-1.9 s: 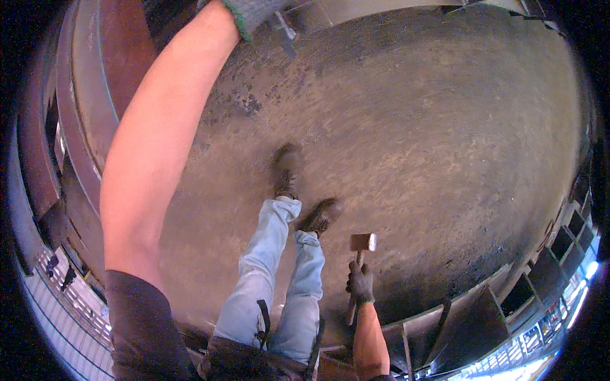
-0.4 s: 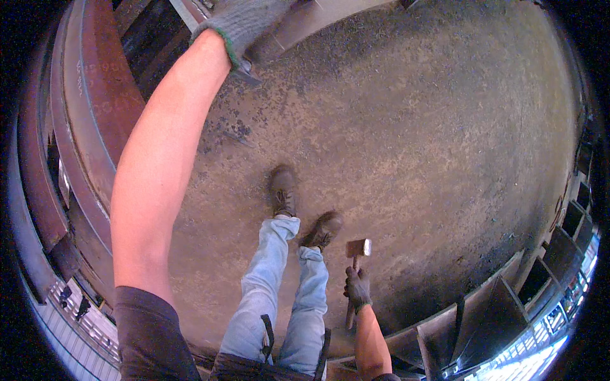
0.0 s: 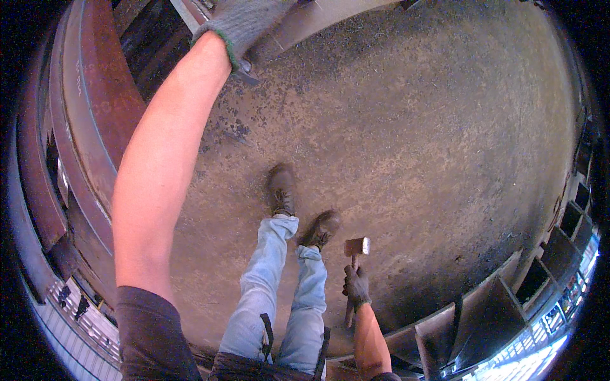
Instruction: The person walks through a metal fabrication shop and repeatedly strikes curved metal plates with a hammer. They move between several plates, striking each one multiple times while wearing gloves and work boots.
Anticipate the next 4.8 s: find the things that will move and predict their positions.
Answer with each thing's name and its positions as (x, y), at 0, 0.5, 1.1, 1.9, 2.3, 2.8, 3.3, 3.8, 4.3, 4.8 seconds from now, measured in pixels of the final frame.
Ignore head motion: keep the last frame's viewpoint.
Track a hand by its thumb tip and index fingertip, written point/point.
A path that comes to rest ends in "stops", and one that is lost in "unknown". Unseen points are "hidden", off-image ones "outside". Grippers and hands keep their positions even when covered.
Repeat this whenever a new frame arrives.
short-handled sledgehammer: (356, 257) (416, 160) (417, 143) (349, 271) (348, 255) (346, 259) (347, 257) (346, 255) (351, 255) (377, 222)
right hand: (347, 267)/(349, 271) (395, 185)/(399, 182) (394, 161)/(398, 165) (340, 282)/(344, 285) (339, 267)/(342, 273) (338, 270)/(340, 274) (337, 268)/(340, 272) (336, 266)/(338, 270) (341, 265)/(344, 270) (364, 231)/(367, 239)

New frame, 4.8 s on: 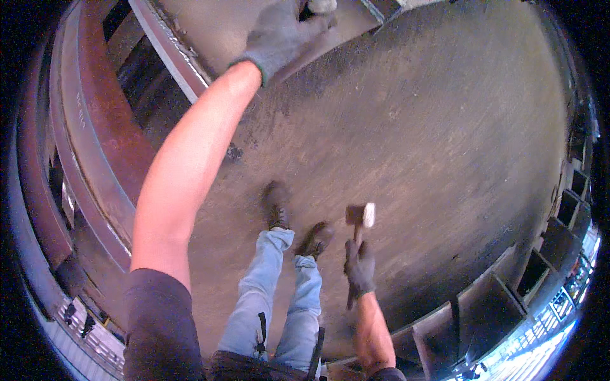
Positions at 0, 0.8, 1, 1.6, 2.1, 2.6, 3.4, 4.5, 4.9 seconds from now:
short-handled sledgehammer: (359, 230) (378, 181) (374, 285) (402, 268) (443, 205) (458, 225) (464, 201) (453, 203) (453, 201)
round-headed steel stamp punch: (318, 8) (260, 3) (223, 27) (232, 91) (283, 92) (387, 102) hidden hidden hidden
left hand: (328, 10)/outside outside (221, 15)/(226, 18) (245, 78)/(243, 78) (269, 74)/(273, 80) (404, 104)/(390, 97) outside outside outside
right hand: (348, 239)/(352, 246) (366, 200)/(369, 206) (362, 292)/(364, 296) (396, 279)/(398, 282) (437, 217)/(439, 222) (456, 235)/(457, 242) (463, 209)/(464, 215) (453, 211)/(455, 217) (454, 210)/(455, 215)

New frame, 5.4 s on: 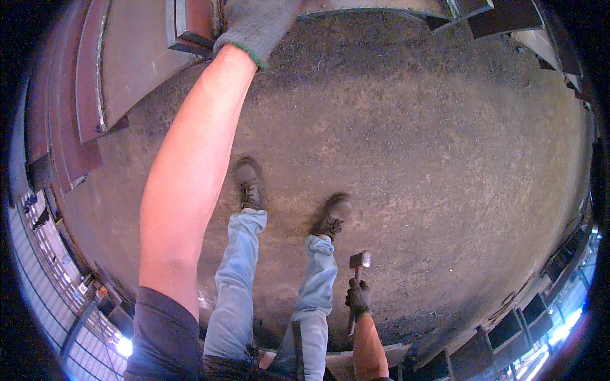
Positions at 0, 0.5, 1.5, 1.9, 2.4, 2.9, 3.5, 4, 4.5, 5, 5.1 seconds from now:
short-handled sledgehammer: (358, 270) (361, 271) (359, 273) (360, 271) (358, 269) (361, 267) (359, 261) (363, 267) (361, 263) (478, 137) hidden
right hand: (352, 279)/(352, 284) (355, 280)/(356, 286) (353, 282)/(351, 285) (352, 282)/(353, 285) (352, 279)/(352, 283) (354, 277)/(354, 282) (352, 271)/(352, 276) (356, 276)/(355, 281) (354, 272)/(354, 278) (463, 169)/(447, 169) (555, 112)/(521, 95)

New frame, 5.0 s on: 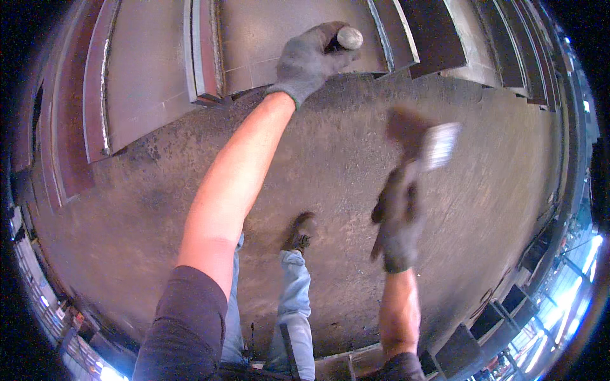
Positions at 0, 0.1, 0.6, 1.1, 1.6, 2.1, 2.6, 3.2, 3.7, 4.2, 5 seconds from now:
short-handled sledgehammer: (412, 162) (518, 134) (400, 208) (339, 282) (341, 271) (338, 274) (338, 263) (373, 119) (355, 299) (391, 255) (431, 244)
round-headed steel stamp punch: (346, 39) (351, 44) (314, 20) (270, 27) (275, 32) (281, 38) (286, 43) (295, 43) (228, 187) (240, 105) (221, 74)
left hand: (358, 54)/(347, 29) (361, 60)/(351, 34) (331, 29)/(322, 15) (288, 25)/(285, 21) (303, 34)/(298, 25) (305, 35)/(299, 25) (312, 46)/(305, 32) (304, 52)/(298, 38) (238, 187)/(233, 174) (253, 98)/(246, 95) (232, 54)/(216, 54)
right hand: (400, 186)/(389, 187) (457, 142)/(434, 134) (387, 214)/(381, 227) (334, 288)/(334, 297) (335, 278)/(335, 287) (332, 281)/(332, 288) (333, 270)/(333, 279) (364, 137)/(364, 156) (349, 305)/(350, 312) (386, 270)/(389, 278) (429, 254)/(435, 261)

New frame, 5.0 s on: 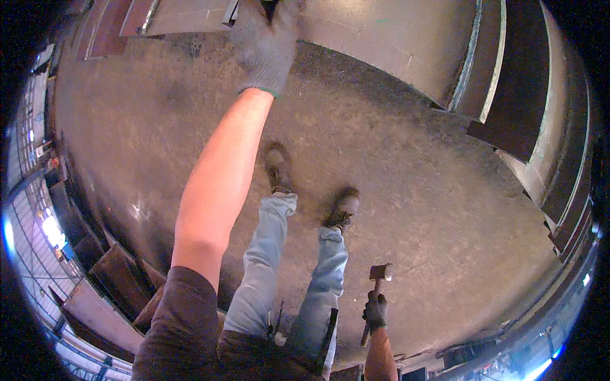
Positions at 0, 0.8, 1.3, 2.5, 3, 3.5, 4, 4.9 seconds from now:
short-handled sledgehammer: (378, 282) (374, 272) (372, 265) (400, 221) (366, 293) (371, 266) (382, 285) (383, 290)
round-headed steel stamp punch: (270, 8) (277, 1) outside (307, 80) (267, 192) (285, 178) (409, 215) (495, 192)
left hand: outside (300, 0)/outside (303, 4)/outside (318, 86)/(300, 61) (277, 197)/(268, 178) (300, 190)/(292, 169) (416, 230)/(419, 208) (497, 211)/(496, 191)
right hand: (371, 289)/(371, 298) (370, 282)/(369, 288) (367, 276)/(364, 281) (384, 234)/(386, 245) (358, 298)/(356, 306) (357, 275)/(356, 283) (372, 291)/(365, 296) (376, 294)/(371, 300)

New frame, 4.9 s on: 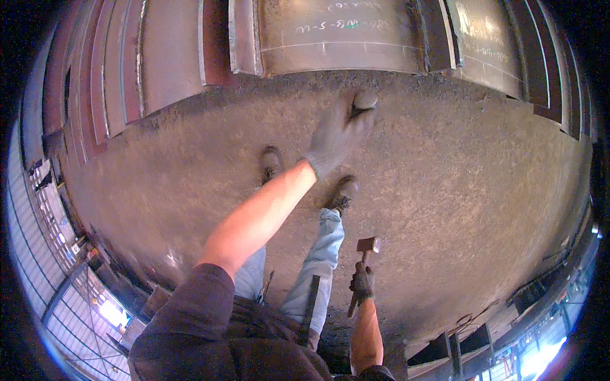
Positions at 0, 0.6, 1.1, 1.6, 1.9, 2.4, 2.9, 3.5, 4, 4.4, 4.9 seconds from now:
short-handled sledgehammer: (366, 254) (364, 253) (364, 254) (364, 255) (363, 253) (407, 200) (452, 105) (364, 249) (367, 243) stops
round-headed steel stamp punch: (362, 103) hidden hidden hidden hidden (407, 31) (413, 38) (334, 10) hidden hidden hidden
left hand: (378, 120)/(371, 101) (410, 20)/(404, 13) (414, 28)/(397, 13) (415, 32)/(401, 15) (413, 32)/(399, 13) (418, 48)/(410, 23) (415, 49)/(407, 26) (359, 12)/(352, 4) (376, 24)/(366, 11) (378, 24)/(369, 10) (381, 28)/(365, 12)
right hand: (358, 260)/(359, 268) (357, 262)/(356, 268) (358, 261)/(356, 267) (357, 263)/(356, 269) (356, 261)/(356, 266) (397, 215)/(395, 218) (433, 130)/(433, 141) (357, 257)/(357, 265) (359, 252)/(359, 261) stops

